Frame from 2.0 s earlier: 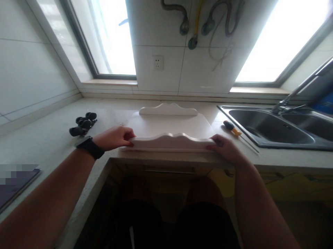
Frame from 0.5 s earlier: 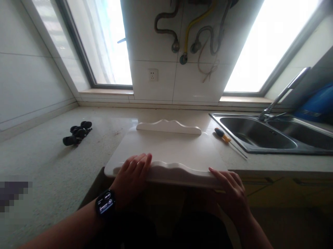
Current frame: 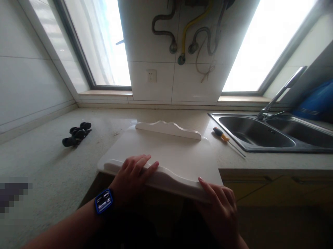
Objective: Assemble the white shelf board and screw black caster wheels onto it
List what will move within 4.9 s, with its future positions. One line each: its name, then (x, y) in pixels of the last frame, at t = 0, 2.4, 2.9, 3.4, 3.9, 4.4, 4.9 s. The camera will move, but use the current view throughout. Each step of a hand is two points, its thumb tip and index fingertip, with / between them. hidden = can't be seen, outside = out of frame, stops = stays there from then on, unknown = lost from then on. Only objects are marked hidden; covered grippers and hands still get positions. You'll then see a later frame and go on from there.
white shelf board: (164, 158) (197, 134) (190, 132) (182, 132) (179, 132) (177, 131) (175, 131)
left hand: (147, 176)/(156, 163) (149, 117)/(152, 86) (159, 101)/(158, 87) unknown
right hand: (199, 192)/(200, 179) (211, 164)/(213, 157) (213, 161)/(209, 156) (214, 155)/(209, 152) (212, 154)/(209, 153) (209, 152)/(209, 152) (209, 152)/(209, 151)

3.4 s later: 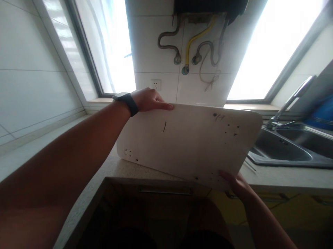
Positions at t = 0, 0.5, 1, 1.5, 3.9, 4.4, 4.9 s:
white shelf board: (186, 142) (183, 143) (181, 142) (178, 142) (170, 137) stops
right hand: (220, 169)/(215, 164) (219, 167)/(214, 165) (215, 166)/(214, 165) (214, 165)/(214, 164) unknown

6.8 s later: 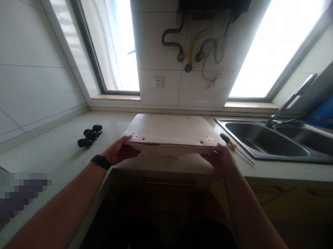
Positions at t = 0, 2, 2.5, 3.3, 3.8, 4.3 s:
white shelf board: (171, 132) (170, 145) (167, 144) (164, 141) (159, 148) (150, 146)
left hand: (133, 138)/(137, 142) (145, 139)/(148, 140) (144, 139)/(147, 138) (140, 134)/(144, 136) (127, 171)/(139, 136) (112, 210)/(145, 153)
right hand: (216, 145)/(211, 143) (226, 143)/(222, 143) (206, 155)/(201, 149) (201, 158)/(198, 153) (180, 182)/(180, 166) (188, 139)/(185, 139)

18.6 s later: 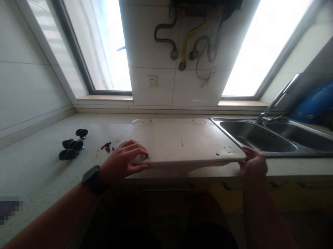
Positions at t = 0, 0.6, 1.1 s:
left hand: (148, 167)/(148, 156) (144, 165)/(146, 157) (117, 140)/(123, 136)

